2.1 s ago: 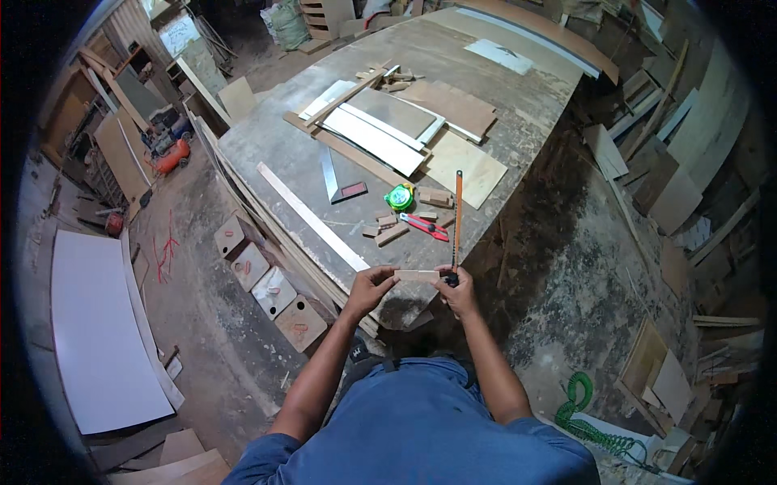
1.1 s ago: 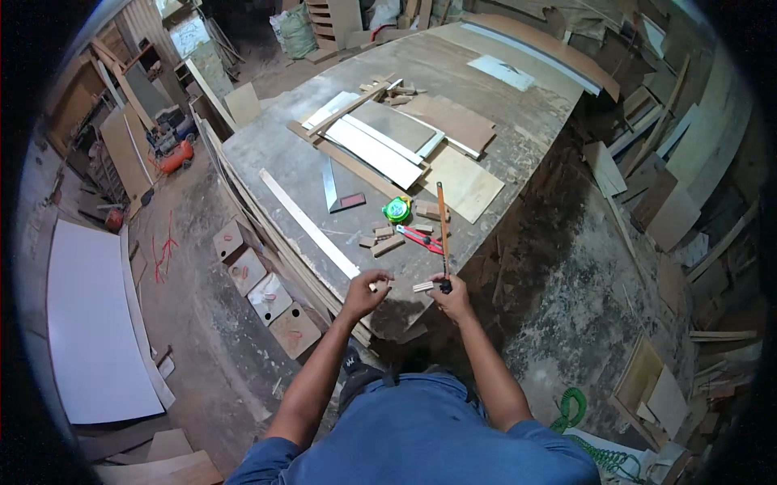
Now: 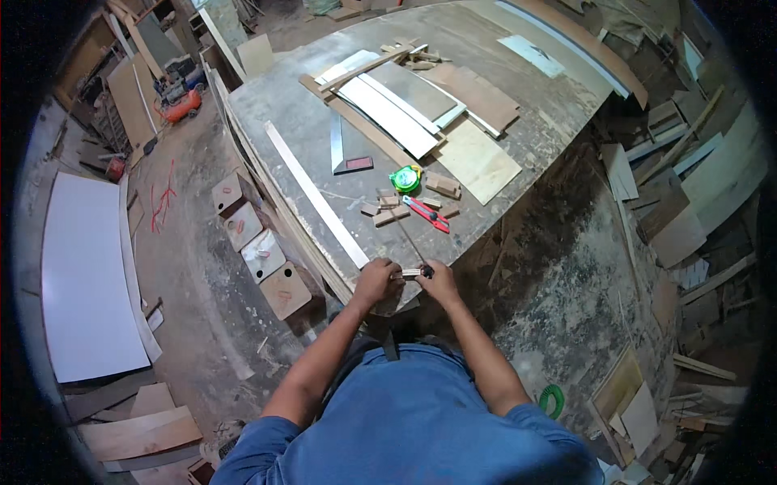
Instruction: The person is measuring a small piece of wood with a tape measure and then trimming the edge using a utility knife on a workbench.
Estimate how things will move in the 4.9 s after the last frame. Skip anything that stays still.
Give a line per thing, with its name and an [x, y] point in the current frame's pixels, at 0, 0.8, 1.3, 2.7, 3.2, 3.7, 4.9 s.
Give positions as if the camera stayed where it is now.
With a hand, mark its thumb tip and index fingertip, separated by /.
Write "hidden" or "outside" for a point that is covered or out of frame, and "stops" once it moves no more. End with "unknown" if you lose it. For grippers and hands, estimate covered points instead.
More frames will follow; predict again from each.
small hand saw with black handle: [412, 244] [411, 234] [444, 229] [469, 279] [443, 351] [434, 314] [422, 244]
small wooden block: hidden hidden hidden hidden hidden [381, 242] [363, 230]
small wooden block: [412, 273] [411, 273] [413, 267] [398, 229] hidden hidden [401, 230]
left hand: [400, 281]/[399, 271] [404, 281]/[401, 273] [405, 271]/[401, 263] [394, 240]/[391, 232] [389, 255]/[395, 238] [381, 249]/[382, 239] [364, 233]/[370, 229]
right hand: [418, 277]/[420, 266] [417, 277]/[422, 264] [425, 274]/[431, 261] [439, 310]/[444, 304] [404, 361]/[413, 358] [406, 336]/[409, 334] [396, 237]/[414, 223]

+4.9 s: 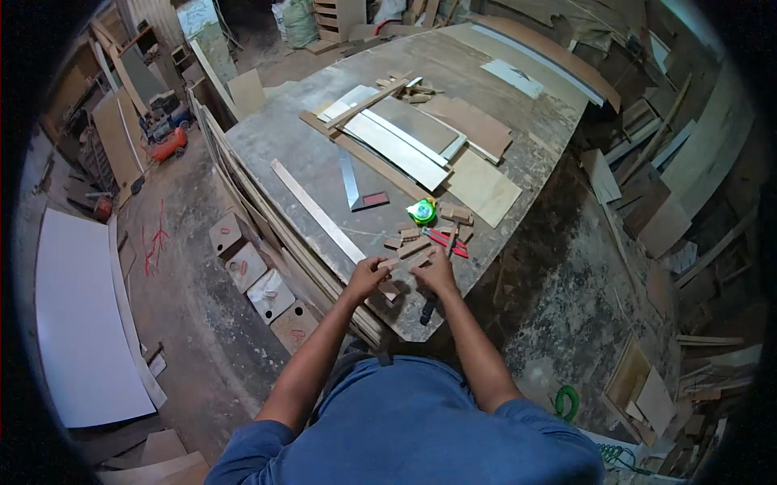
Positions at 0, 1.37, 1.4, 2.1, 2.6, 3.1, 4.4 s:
small wooden block: [387, 263] [409, 301] [409, 302] [439, 359] [443, 409] [438, 415] [416, 302]
small wooden block: [419, 259] [429, 315] [429, 316] [455, 381] [456, 427] [452, 435] [425, 313]
left hand: [390, 266]/[393, 262] [409, 308]/[415, 305] [409, 311]/[416, 308] [438, 367]/[440, 365] [446, 419]/[447, 417] [440, 429]/[440, 424] [401, 295]/[402, 290]
right hand: [415, 266]/[431, 251] [419, 316]/[425, 307] [420, 319]/[426, 310] [443, 378]/[448, 373] [449, 424]/[458, 419] [445, 433]/[454, 428] [420, 315]/[428, 305]

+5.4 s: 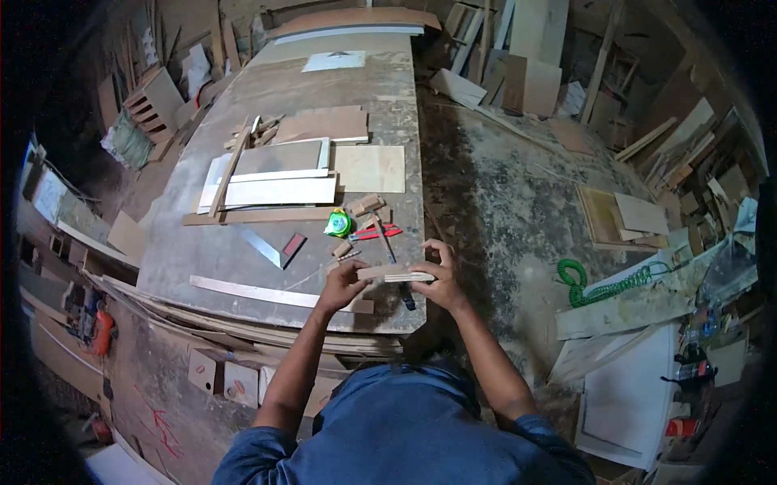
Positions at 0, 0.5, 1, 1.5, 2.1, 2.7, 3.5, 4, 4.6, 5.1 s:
small wooden block: [409, 276] [387, 285] [377, 297] [381, 304] [383, 323] [384, 318] [383, 317] [384, 324] [384, 324] [381, 329]
small wooden block: [413, 280] [389, 289] [381, 300] [385, 307] [386, 327] [387, 323] [386, 322] [387, 328] [386, 328] [383, 334]
longer wooden block: [379, 272] [380, 282] [373, 289] [376, 300] [377, 315] [378, 310] [377, 311] [377, 317] [375, 318] [373, 325]
left hand: [366, 280]/[365, 268] [366, 295]/[370, 279] [354, 306]/[363, 288] [356, 312]/[365, 297] [365, 341]/[358, 289] [370, 339]/[359, 288] [368, 335]/[355, 286] [370, 344]/[345, 285] [370, 343]/[323, 271] [369, 342]/[318, 272]
right hand: [416, 281]/[414, 268] [396, 291]/[392, 277] [390, 304]/[385, 289] [391, 311]/[383, 296] [395, 333]/[389, 325] [399, 323]/[392, 320] [399, 322]/[389, 322] [398, 327]/[388, 329] stops

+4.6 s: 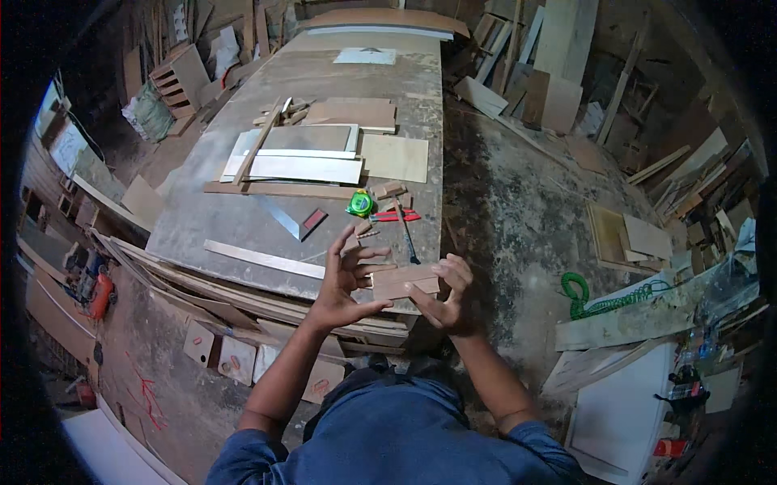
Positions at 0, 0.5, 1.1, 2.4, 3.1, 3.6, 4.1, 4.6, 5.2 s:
small wooden block: [406, 286] [402, 291] [403, 289] [402, 290] [409, 287] [420, 279] [396, 279] [378, 266] [367, 261]
small wooden block: [407, 291] [404, 295] [404, 294] [405, 294] [411, 291] [422, 283] [419, 274] [414, 265] [398, 261]
longer wooden block: [402, 274] [400, 278] [400, 277] [395, 284] [399, 283] [351, 236] [345, 237] stops
left hand: [390, 304]/[355, 228] [388, 303]/[353, 226] [388, 304]/[356, 226] [378, 290]/[363, 245] [385, 288]/[389, 286] [337, 237]/[326, 226] [387, 290]/[397, 269] [380, 274]/[376, 257] [372, 267]/[369, 258]
right hand: [418, 293]/[410, 289] [414, 295]/[406, 294] [415, 295]/[408, 291] [402, 299]/[404, 284] [410, 294]/[415, 280] [419, 287]/[425, 275] [410, 279]/[415, 266] [403, 270]/[406, 257] [394, 266]/[397, 253]

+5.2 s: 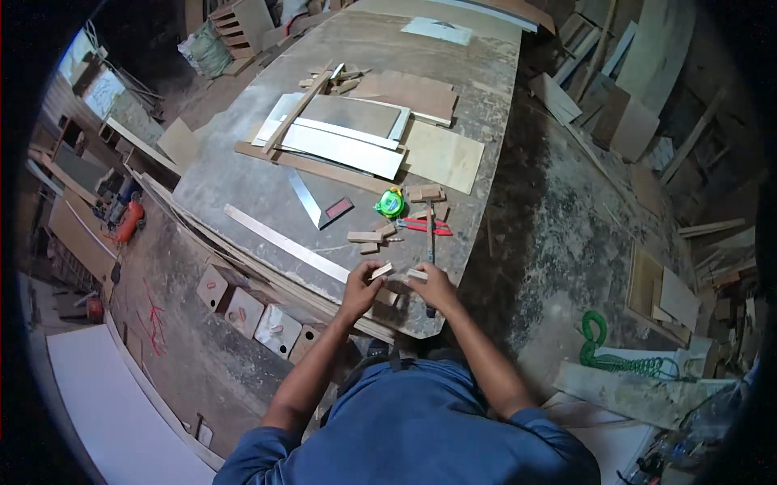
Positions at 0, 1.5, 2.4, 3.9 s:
red utility knife: [425, 226] [444, 219] [446, 238] [452, 293]
small wooden block: [381, 270] [382, 265] [374, 246] [387, 254]
small wooden block: [416, 274] hidden [387, 261] [387, 261]
left hand: [385, 278]/[385, 267] [390, 266]/[379, 261] [382, 245]/[368, 234] [390, 259]/[398, 257]
right hand: [409, 281]/[417, 266] [455, 227]/[457, 221] [450, 255]/[441, 246] [448, 290]/[450, 280]

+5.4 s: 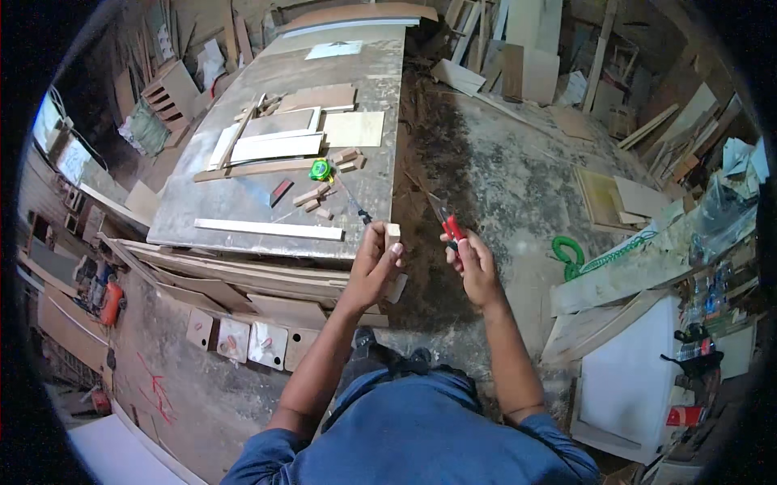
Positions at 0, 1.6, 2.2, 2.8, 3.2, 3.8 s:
red utility knife: [450, 228] [438, 261] [444, 268] stops
small wooden block: [392, 235] [411, 249] [413, 255] stops
left hand: [396, 243]/[397, 233] [401, 226]/[411, 245] [400, 241]/[415, 249] [395, 242]/[412, 246] [397, 242]/[401, 258] [407, 247]/[408, 262]
right hand: [458, 240]/[448, 240] [431, 271]/[451, 260] [430, 279]/[463, 269] stops

